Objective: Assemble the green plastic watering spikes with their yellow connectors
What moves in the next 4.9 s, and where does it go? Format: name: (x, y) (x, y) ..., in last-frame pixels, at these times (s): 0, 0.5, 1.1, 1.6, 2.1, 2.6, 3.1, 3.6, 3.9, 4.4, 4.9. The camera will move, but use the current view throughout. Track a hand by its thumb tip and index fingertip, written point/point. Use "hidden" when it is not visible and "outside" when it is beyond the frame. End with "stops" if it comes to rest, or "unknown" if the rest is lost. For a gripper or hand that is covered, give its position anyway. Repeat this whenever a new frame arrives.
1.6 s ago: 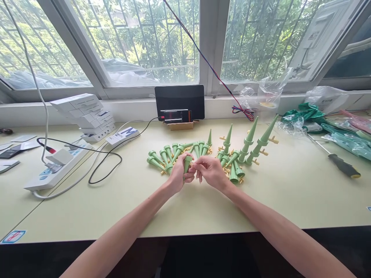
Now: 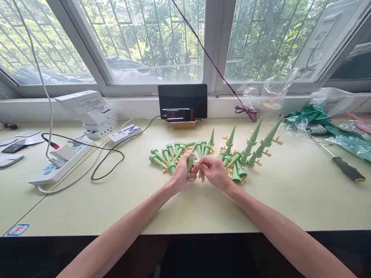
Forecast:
left hand: (194, 157)/(196, 160) (194, 156)/(196, 160) (194, 156)/(195, 160) (193, 154)/(195, 157) (191, 152)/(197, 161) (195, 154)/(193, 170) (196, 154)/(192, 169) (197, 155)/(192, 170) (198, 155)/(193, 169) (198, 152)/(195, 165) (194, 149)/(195, 153)
right hand: (195, 163)/(197, 170) (196, 164)/(197, 170) (195, 164)/(196, 170) (196, 161)/(196, 166) (196, 161)/(196, 165) (197, 161)/(199, 168) (197, 161)/(198, 169) (197, 163)/(198, 171) (196, 163)/(198, 171) (196, 163)/(198, 170) (201, 156)/(199, 161)

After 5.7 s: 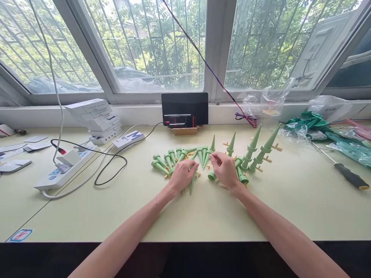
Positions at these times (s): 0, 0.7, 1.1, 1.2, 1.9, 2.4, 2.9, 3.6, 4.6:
left hand: (198, 163)/(198, 170) (191, 154)/(191, 159) (195, 158)/(194, 163) (196, 158)/(195, 164) (197, 160)/(196, 165) (199, 160)/(198, 163) (199, 161)/(198, 166) (197, 160)/(196, 166) (198, 166)/(196, 167)
right hand: (211, 156)/(210, 162) (211, 161)/(207, 165) (210, 165)/(204, 167) (210, 165)/(204, 167) (210, 163)/(206, 167) (205, 162)/(198, 162) (203, 163)/(200, 162) (206, 160)/(203, 161) (208, 158)/(208, 158)

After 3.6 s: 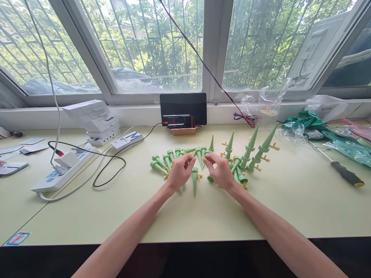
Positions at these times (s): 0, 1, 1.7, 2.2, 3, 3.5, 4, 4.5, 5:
green plastic watering spike: (194, 179) (194, 177) (192, 166) (191, 167) (193, 169) stops
small yellow valve connector: (199, 176) (198, 173) (196, 162) (197, 162) (198, 163) stops
left hand: (196, 160)/(195, 166) (197, 166)/(195, 167) (192, 157)/(193, 157) (193, 158)/(194, 158) (195, 159)/(196, 159) stops

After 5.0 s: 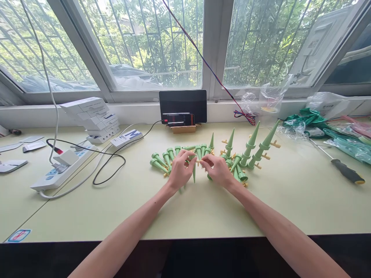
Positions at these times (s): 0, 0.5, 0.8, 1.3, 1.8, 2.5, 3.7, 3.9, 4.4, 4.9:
left hand: (196, 158)/(197, 158) (196, 158)/(197, 157) (196, 158)/(197, 157) (202, 165)/(202, 152) stops
right hand: (201, 161)/(201, 166) (201, 160)/(200, 162) (201, 161)/(199, 158) stops

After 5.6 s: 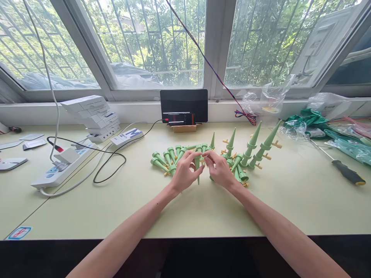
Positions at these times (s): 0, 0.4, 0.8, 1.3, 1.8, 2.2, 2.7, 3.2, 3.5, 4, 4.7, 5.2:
left hand: (203, 165)/(204, 155) (203, 166)/(205, 156) (202, 164)/(203, 154) (203, 165)/(204, 155) (205, 166)/(206, 155) (202, 163)/(203, 154) (203, 164)/(204, 154) (204, 165)/(206, 155) (204, 165)/(206, 156) (204, 165)/(205, 156) (204, 163)/(204, 154) (198, 156)/(198, 154)

